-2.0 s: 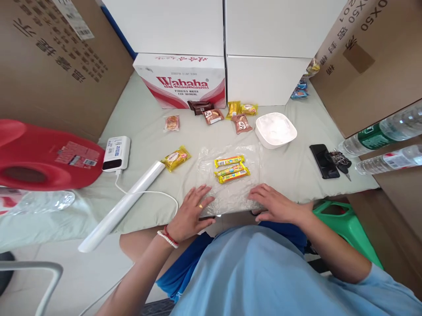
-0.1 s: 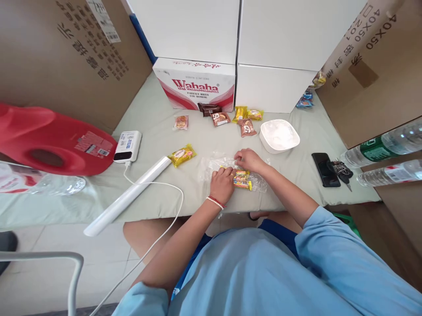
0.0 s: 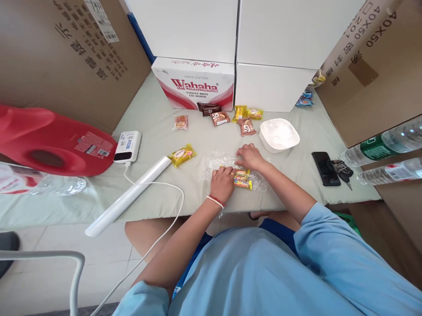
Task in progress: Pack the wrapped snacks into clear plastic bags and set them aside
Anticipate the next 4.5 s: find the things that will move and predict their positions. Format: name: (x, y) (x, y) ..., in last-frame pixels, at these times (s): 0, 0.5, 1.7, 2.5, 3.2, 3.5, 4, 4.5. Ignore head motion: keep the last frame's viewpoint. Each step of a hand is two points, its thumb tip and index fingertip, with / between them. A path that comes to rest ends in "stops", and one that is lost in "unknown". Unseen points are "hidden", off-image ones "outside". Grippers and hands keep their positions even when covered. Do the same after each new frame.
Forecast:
bunch of yellow snack bars: (239, 178) (238, 178) (228, 180) (225, 180) (225, 181) (227, 180) (229, 175) (232, 180)
clear plastic bag: (236, 174) (236, 175) (227, 179) (225, 180) (225, 181) (227, 180) (234, 176) (237, 180)
left hand: (233, 176)/(237, 173) (233, 177)/(236, 173) (201, 175)/(205, 172) (193, 179)/(195, 182) (200, 185)/(202, 189) (212, 180)/(206, 173) (230, 181)/(231, 181) (232, 193)/(233, 181)
right hand: (236, 162)/(237, 156) (238, 167)/(237, 160) (230, 186)/(220, 183) (230, 187)/(223, 186) (230, 189)/(222, 187) (227, 191)/(221, 187) (229, 189)/(225, 189) (254, 163)/(258, 161)

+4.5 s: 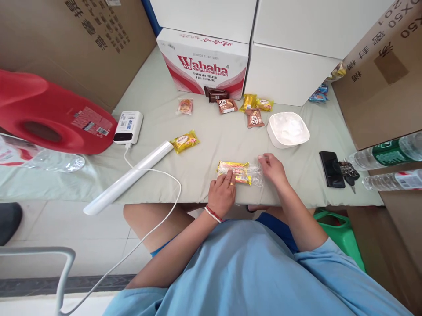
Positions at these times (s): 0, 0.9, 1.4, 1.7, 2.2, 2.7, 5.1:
bunch of yellow snack bars: (235, 172) (229, 169) (227, 167) (226, 165) (244, 168) (283, 167) (331, 95)
clear plastic bag: (240, 172) (229, 168) (227, 166) (226, 165) (244, 168) (283, 167) (331, 95)
left hand: (233, 185)/(236, 173) (234, 186)/(237, 173) (233, 188)/(237, 179) (224, 172)/(218, 168) (241, 182)/(243, 183) (241, 194)/(250, 188) unknown
right hand: (259, 157)/(263, 155) (236, 165)/(236, 168) (231, 163)/(233, 162) (233, 166)/(230, 164) (255, 162)/(248, 168) (293, 167)/(291, 164) (313, 96)/(322, 92)

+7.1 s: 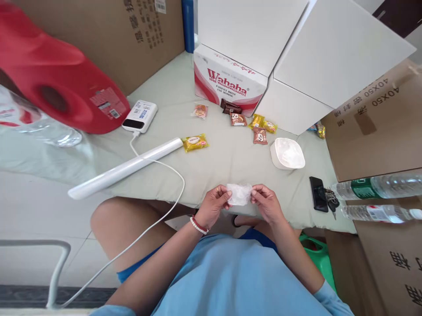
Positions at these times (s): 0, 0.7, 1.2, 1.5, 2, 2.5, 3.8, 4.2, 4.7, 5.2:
clear plastic bag: (239, 194) (243, 188) (239, 189) (246, 189) (234, 186) (228, 181) (233, 183) (235, 181) (234, 186) (234, 186)
dark brown snack bars: (231, 107) (231, 107) (231, 107) (231, 107) (231, 107) (231, 107) (231, 107) (231, 107) (230, 107) (232, 98)
left hand: (233, 191)/(228, 195) (231, 189)/(227, 194) (222, 186)/(216, 186) (246, 203)/(245, 199) (206, 181)/(202, 180) (204, 179)/(201, 178) (201, 177)/(191, 162) (219, 175)/(219, 163) stops
right hand: (251, 191)/(251, 191) (261, 189)/(261, 179) (260, 196)/(253, 196) (261, 200)/(254, 199) (270, 200)/(263, 197) (254, 182)/(250, 182) (265, 182)/(263, 183) (268, 186)/(267, 186) (241, 116)/(239, 110) (232, 103)/(235, 100)

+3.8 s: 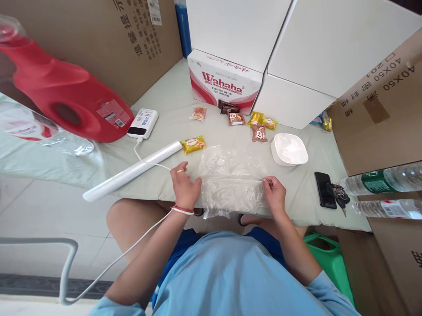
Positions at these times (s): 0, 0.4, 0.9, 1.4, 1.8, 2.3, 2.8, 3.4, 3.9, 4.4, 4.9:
clear plastic bag: (232, 182) (235, 180) (234, 184) (234, 184) (234, 184) (234, 184) (234, 184) (232, 182) (230, 169) (233, 169) (231, 175)
dark brown snack bars: (229, 107) (229, 107) (227, 106) (228, 97) (240, 174) (238, 174) (234, 176) (236, 178) (236, 178) (239, 179) (235, 178)
left hand: (199, 176)/(189, 163) (218, 174)/(218, 162) (217, 176)/(217, 163) (217, 176)/(217, 163) (217, 176)/(218, 163) (217, 176)/(217, 163) (217, 175)/(217, 163) (208, 214)/(220, 198) (203, 164)/(199, 165) (235, 181)/(239, 175) (230, 183)/(234, 180)
right hand: (265, 180)/(263, 180) (268, 183)/(268, 183) (238, 115)/(236, 108) (228, 102)/(231, 99) (238, 173)/(234, 174) (240, 178)/(238, 167) (233, 184)/(232, 171) (254, 211)/(251, 203) (258, 170)/(257, 174) (235, 155)/(235, 147) (241, 180)/(233, 177)

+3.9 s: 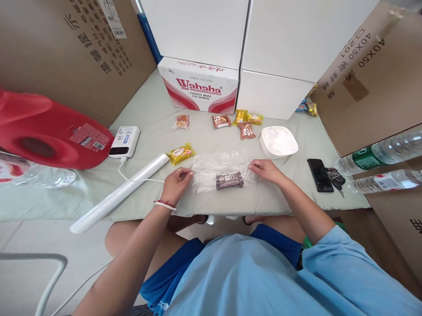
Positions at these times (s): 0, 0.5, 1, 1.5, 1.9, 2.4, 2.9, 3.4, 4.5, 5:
clear plastic bag: (223, 172) (226, 172) (225, 178) (223, 181) (236, 178) (238, 179) (225, 178) (228, 177) (312, 138) (308, 125)
dark brown snack bars: (229, 180) (233, 180) (229, 181) (224, 181) (231, 181) (235, 179) (225, 178) (228, 177) (312, 138) (308, 124)
left hand: (193, 172)/(190, 174) (229, 184)/(233, 177) (224, 186)/(229, 183) (210, 177)/(203, 175) (230, 182)/(233, 180) (234, 190)/(237, 180) (220, 184)/(222, 176) (223, 181)/(221, 176) (208, 193)/(212, 190) unknown
right hand: (250, 168)/(250, 172) (226, 157)/(225, 149) (235, 181)/(226, 180) (232, 193)/(223, 187) (232, 192)/(229, 192) (250, 176)/(250, 176) (231, 176)/(227, 177) (233, 178)/(230, 172) (312, 130)/(313, 130) unknown

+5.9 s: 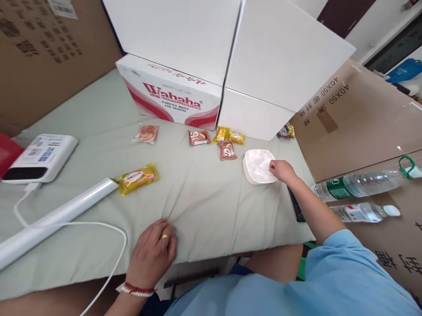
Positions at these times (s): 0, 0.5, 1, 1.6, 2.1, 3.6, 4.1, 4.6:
clear plastic bag: (263, 165) (262, 167) (263, 168) (272, 173) (224, 237) (226, 242) (227, 249) (226, 247)
left hand: (170, 234)/(175, 231) (169, 235)/(174, 234) (169, 235)/(174, 233) (168, 234)/(174, 234) (224, 250)/(220, 243) (198, 267)/(198, 273) (231, 248)/(225, 246) (220, 243)/(215, 242)
right hand: (271, 170)/(269, 170) (264, 172)/(264, 173) (263, 167)/(261, 167) (278, 174)/(279, 176) (233, 237)/(234, 242) (247, 226)/(246, 225) (231, 241)/(229, 228) (243, 233)/(242, 221)

